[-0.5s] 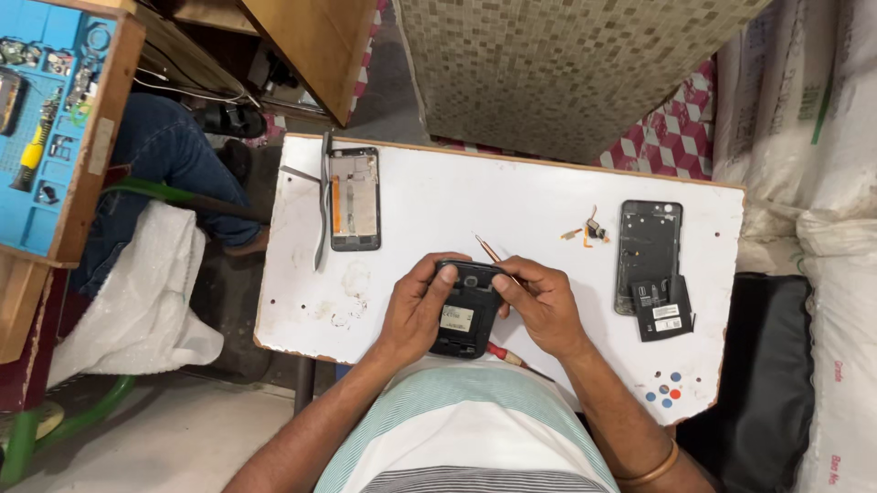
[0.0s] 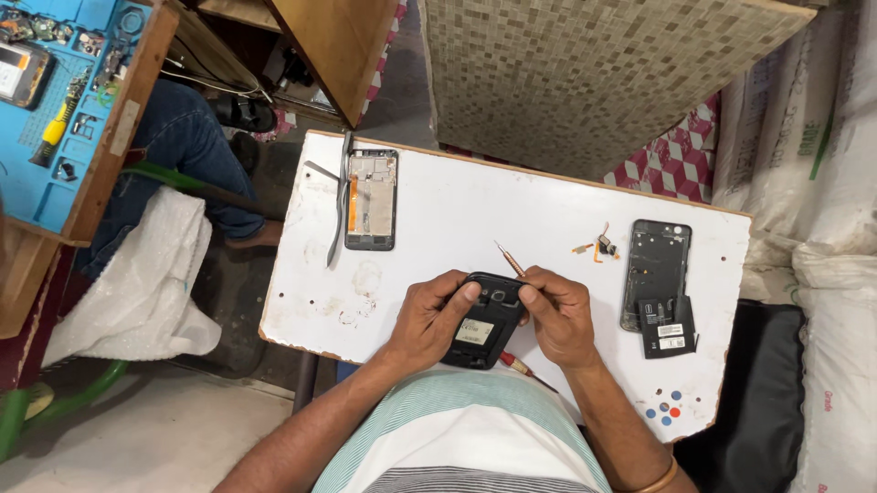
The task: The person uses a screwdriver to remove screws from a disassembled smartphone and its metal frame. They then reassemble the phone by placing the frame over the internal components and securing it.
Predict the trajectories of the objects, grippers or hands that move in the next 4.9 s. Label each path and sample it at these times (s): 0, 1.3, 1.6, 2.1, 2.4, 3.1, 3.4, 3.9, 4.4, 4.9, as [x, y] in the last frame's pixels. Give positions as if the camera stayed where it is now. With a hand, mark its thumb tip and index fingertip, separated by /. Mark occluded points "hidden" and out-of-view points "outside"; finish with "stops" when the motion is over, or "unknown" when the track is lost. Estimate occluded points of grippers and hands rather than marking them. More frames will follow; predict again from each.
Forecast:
black smartphone without back cover: [481, 322] [497, 259] [505, 245] [530, 270] [513, 297] [495, 305] [500, 291] [498, 318] [515, 311] [535, 288]
thin copper-colored screwdriver: [517, 267] [532, 310] [535, 317] [548, 267] [554, 245] hidden hidden hidden [530, 242] [514, 259]
left hand: [474, 288]/[485, 295] [485, 294]/[489, 314] [492, 290]/[498, 310] [488, 309]/[478, 332] [465, 300]/[453, 314] [476, 275]/[469, 287] [455, 251]/[467, 271] [461, 262]/[482, 291] [507, 302]/[512, 314] [497, 322]/[501, 320]
right hand: [524, 290]/[511, 290] [502, 309]/[494, 304] [508, 311]/[500, 316] [547, 285]/[532, 281] [572, 275]/[552, 278] [546, 289]/[520, 287] [548, 284]/[521, 281] [533, 287]/[513, 292] [566, 269]/[535, 267] [600, 264]/[569, 266]

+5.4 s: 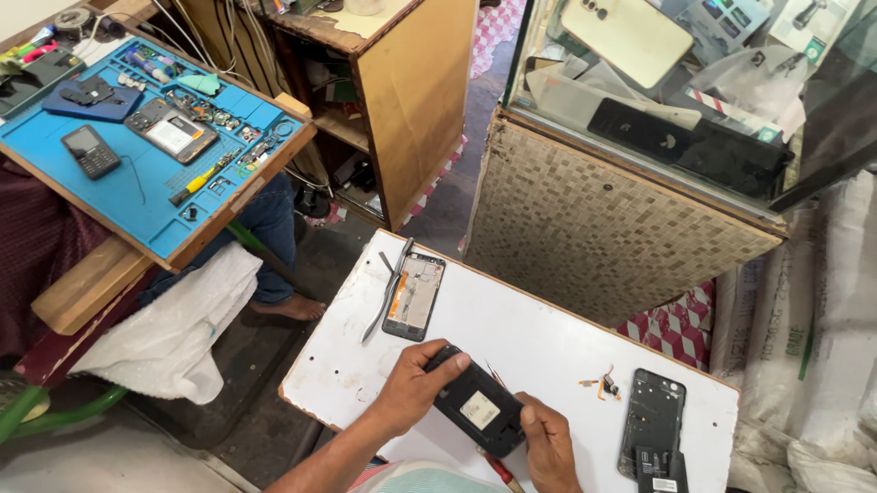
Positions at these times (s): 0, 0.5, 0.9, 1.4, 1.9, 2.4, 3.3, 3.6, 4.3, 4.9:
black smartphone without back cover: [476, 401] [471, 416] [512, 405] [494, 415] [515, 402] [514, 410] [487, 420] [491, 420] [480, 377] [473, 372]
thin copper-colored screwdriver: [497, 379] hidden hidden hidden hidden [546, 357] [524, 375] [532, 376] [549, 374] [518, 390]
left hand: [465, 358]/[463, 376] [481, 381]/[465, 395] [495, 383]/[491, 398] [495, 389]/[498, 413] [503, 405]/[490, 432] [487, 423]/[467, 443] [456, 384]/[449, 419] [450, 378]/[469, 409] [476, 421]/[473, 369] [471, 411]/[471, 376]
right hand: [520, 410]/[503, 412] [508, 414]/[500, 432] [538, 395]/[512, 394] [521, 401]/[499, 406] [557, 388]/[527, 386] [573, 382]/[540, 386] [538, 385]/[522, 396] [546, 389]/[529, 396] [524, 390]/[528, 369] [508, 425]/[512, 407]

